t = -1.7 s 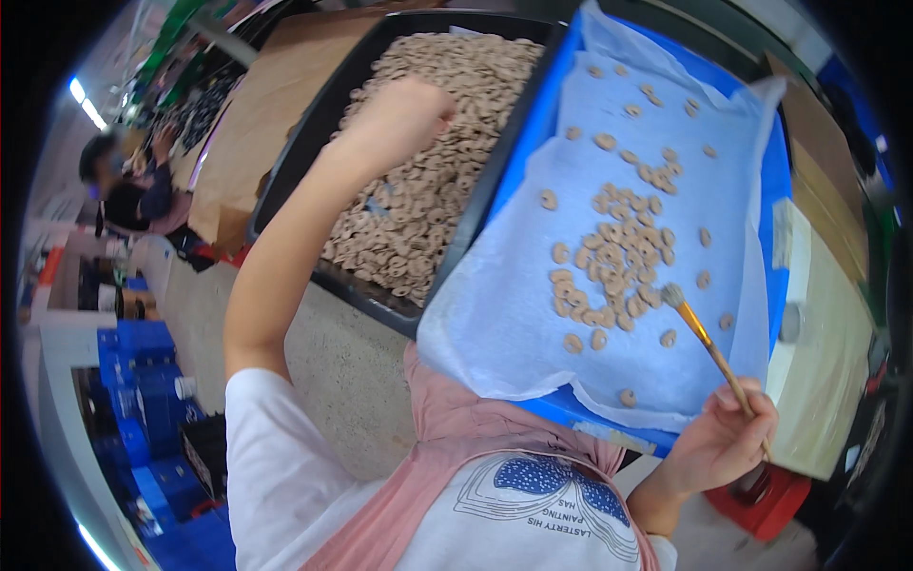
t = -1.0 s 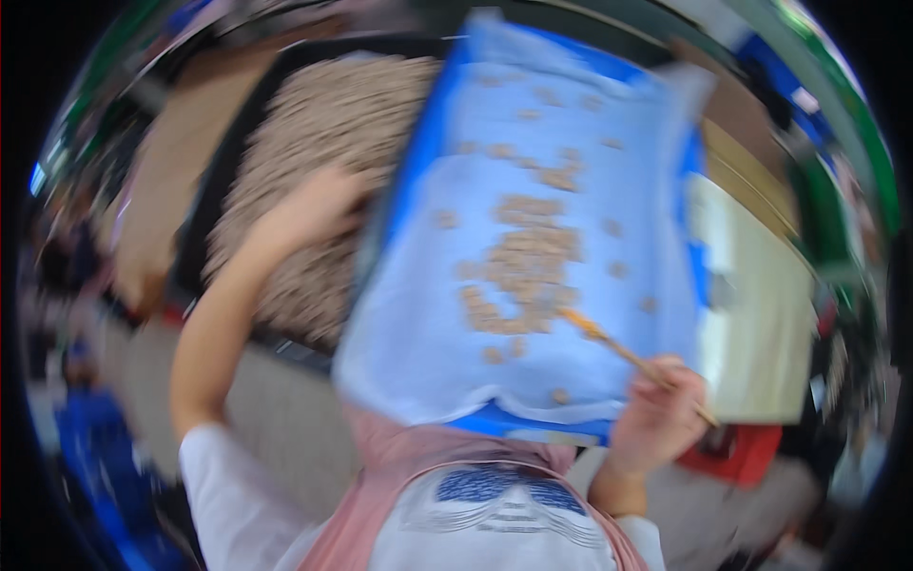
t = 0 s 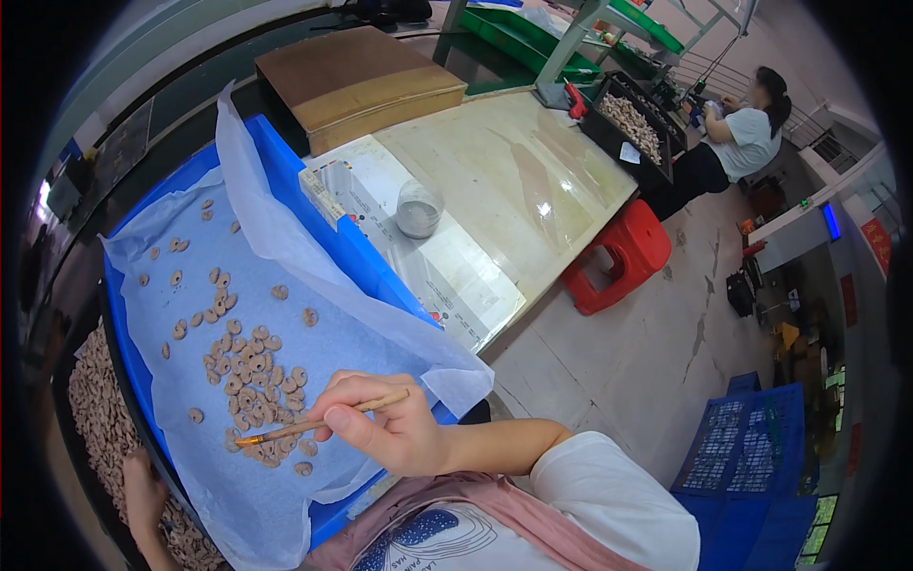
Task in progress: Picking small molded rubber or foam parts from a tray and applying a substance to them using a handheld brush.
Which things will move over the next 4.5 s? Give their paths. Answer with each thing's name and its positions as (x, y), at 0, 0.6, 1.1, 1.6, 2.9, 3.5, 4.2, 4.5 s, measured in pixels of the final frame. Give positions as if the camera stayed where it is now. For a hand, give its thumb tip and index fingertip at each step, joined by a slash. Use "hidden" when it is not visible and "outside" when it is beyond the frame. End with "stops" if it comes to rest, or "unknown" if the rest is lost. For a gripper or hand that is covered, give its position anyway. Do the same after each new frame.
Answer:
wooden paintbrush with gold ferrule: (317, 424) (317, 423) (305, 409) (299, 395) (319, 424) (335, 385) (336, 375) (336, 374)
left hand: (157, 469)/(152, 463) (109, 451)/(109, 448) (172, 450)/(169, 441) (167, 440)/(162, 432) (227, 467)/(215, 467) (117, 446)/(112, 436) (181, 478)/(173, 464) (202, 506)/(188, 483)
right hand: (330, 419)/(310, 419) (327, 416)/(308, 420) (319, 398)/(300, 402) (308, 385)/(293, 389) (379, 407)/(354, 399) (406, 361)/(366, 364) (405, 348)/(362, 357) (404, 349)/(361, 358)

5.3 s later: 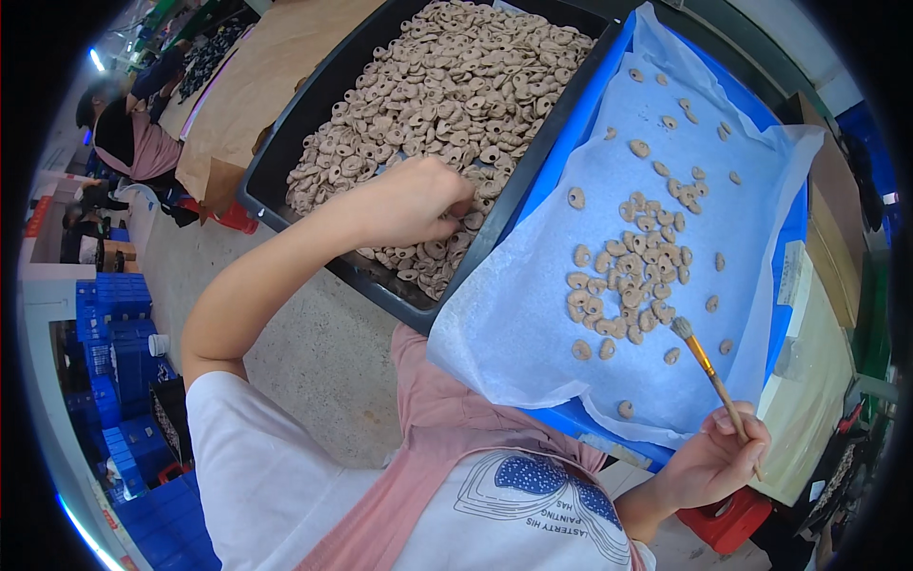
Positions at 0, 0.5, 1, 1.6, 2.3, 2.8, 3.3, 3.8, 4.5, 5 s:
wooden paintbrush with gold ferrule: (720, 393) (708, 392) (693, 397) (702, 395) (712, 400) (711, 396) (712, 398) (710, 395) (674, 419) (692, 402)
small beige oval molded part: hidden (583, 232) (617, 300) (613, 286) (573, 362) stops
left hand: (451, 222)/(450, 209) (599, 224)/(587, 232) (650, 300)/(633, 306) (643, 283)/(625, 293) (541, 153)/(533, 146) (434, 211)/(449, 201) (440, 212)/(451, 202) (441, 229)/(452, 212) (572, 349)/(597, 346) (583, 366)/(594, 367)
right hand: (765, 447)/(751, 422) (758, 455)/(740, 430) (739, 465)/(724, 429) (744, 464)/(732, 428) (760, 464)/(748, 436) (763, 456)/(748, 431) (762, 456)/(748, 430) (762, 452)/(746, 429) (753, 451)/(723, 432) (757, 446)/(735, 424)

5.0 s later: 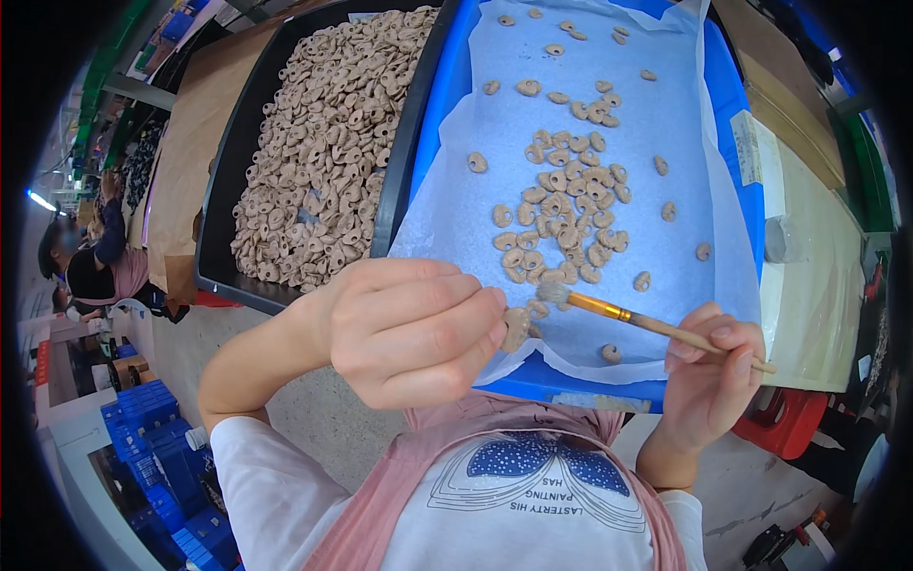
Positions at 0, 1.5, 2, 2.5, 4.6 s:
wooden paintbrush with gold ferrule: (656, 327) (661, 318) (703, 321) (668, 302) (687, 302)
left hand: (487, 328)/(483, 327) (335, 225)/(333, 216) (346, 179)/(348, 167) (364, 143)/(361, 134) (540, 200)/(540, 174)
right hand: (756, 354)/(719, 336) (756, 331)/(726, 325) (726, 314)/(697, 300) (754, 320)/(724, 311) (753, 326)/(729, 314)

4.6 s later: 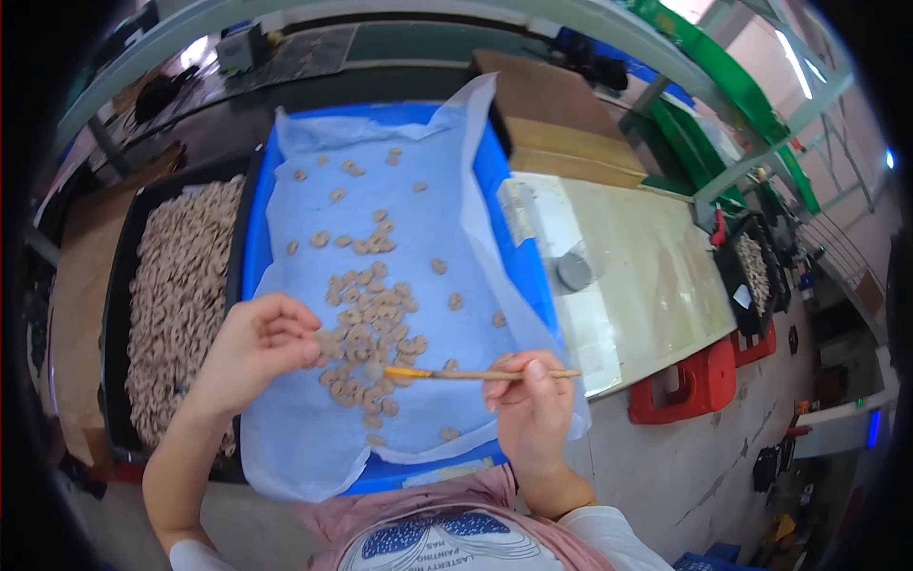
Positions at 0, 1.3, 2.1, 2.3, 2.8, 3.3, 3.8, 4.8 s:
wooden paintbrush with gold ferrule: (471, 374) (516, 370) (482, 370) (452, 376) (436, 401) (478, 382) (479, 375) (448, 383)
small beige oval molded part: (328, 345) (377, 333) hidden hidden hidden hidden hidden hidden
small beige oval molded part: hidden hidden (219, 298) (283, 334) (331, 352) hidden hidden hidden
left hand: (320, 346)/(318, 325) (352, 319)/(359, 304) (220, 306)/(217, 313) (275, 336)/(279, 340) (326, 356)/(322, 361) (208, 300)/(206, 295) (220, 325)/(218, 317) (340, 352)/(343, 356)
right hand: (542, 363)/(516, 365) (601, 399)/(564, 385) (570, 392)/(533, 376) (531, 408)/(503, 382) (498, 418)/(479, 402) (565, 398)/(529, 385) (565, 391)/(529, 378) (519, 409)/(498, 388)

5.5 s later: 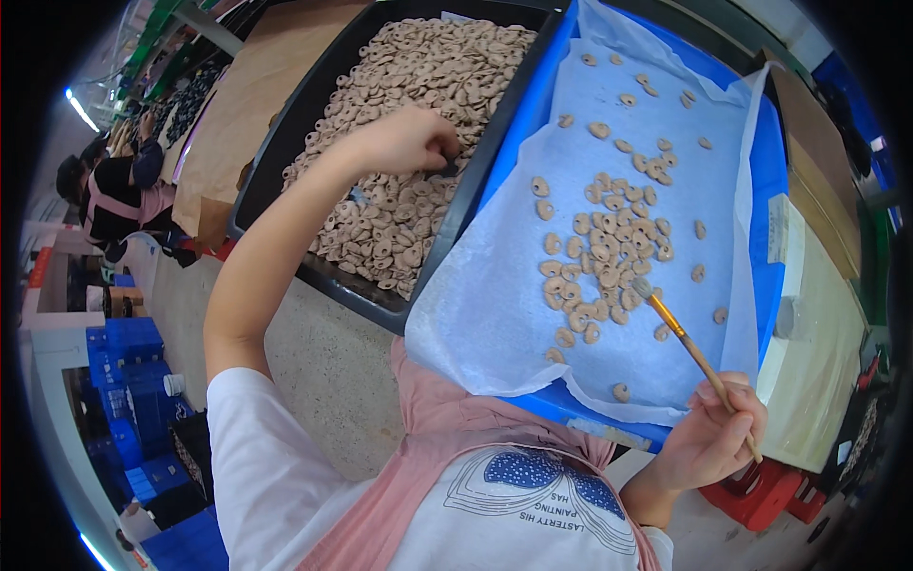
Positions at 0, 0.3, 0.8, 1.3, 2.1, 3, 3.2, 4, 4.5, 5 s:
wooden paintbrush with gold ferrule: (699, 360) (704, 360) (699, 356) (702, 352) (706, 365) (702, 362) (705, 353) (707, 334) (673, 347) (682, 364)
small beige oval molded part: hidden hidden hidden hidden hidden (458, 94) (467, 105) (555, 160) (587, 257) (593, 228)
left hand: (439, 151)/(445, 144) (457, 140)/(463, 123) (430, 125)/(415, 128) (557, 156)/(546, 175) (548, 119)/(547, 116) (462, 92)/(463, 93) (476, 115)/(485, 103) (540, 158)/(542, 120) (586, 258)/(597, 208) (596, 223)/(610, 182)
right hand: (751, 421)/(737, 390) (754, 416)/(741, 386) (752, 417)/(737, 385) (750, 423)/(738, 386) (755, 433)/(741, 400) (753, 420)/(740, 389) (755, 413)/(743, 382) (750, 404)/(740, 375) (700, 414)/(699, 376) (724, 419)/(712, 388)

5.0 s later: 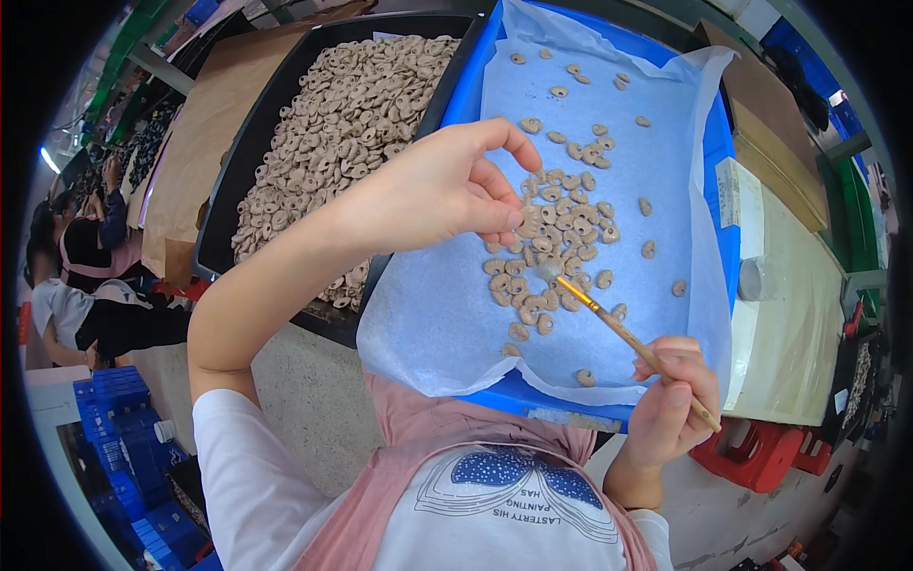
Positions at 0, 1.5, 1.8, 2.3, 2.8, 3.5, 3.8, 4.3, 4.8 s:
wooden paintbrush with gold ferrule: (631, 340) (631, 351) (636, 341) (645, 336) (646, 329) (633, 329) (639, 332) (635, 332) (679, 317)
small beige oval molded part: (528, 221) (520, 133) stops
small beige oval molded part: hidden hidden hidden (393, 132) (429, 137) (542, 237) (539, 215) (555, 244) hidden
left hand: (518, 215)/(530, 174) (392, 176)/(398, 162) (382, 151)/(376, 144) (385, 122)/(389, 123) (422, 135)/(422, 133) (537, 234)/(531, 233) (529, 210)/(527, 212) (547, 243)/(542, 246) (505, 124)/(502, 111)
right hand: (684, 389)/(667, 359) (692, 395)/(673, 368) (701, 385)/(682, 361) (710, 373)/(688, 350) (708, 372)/(689, 345) (683, 389)/(671, 354) (700, 389)/(687, 361) (700, 387)/(684, 355) (735, 385)/(719, 349)

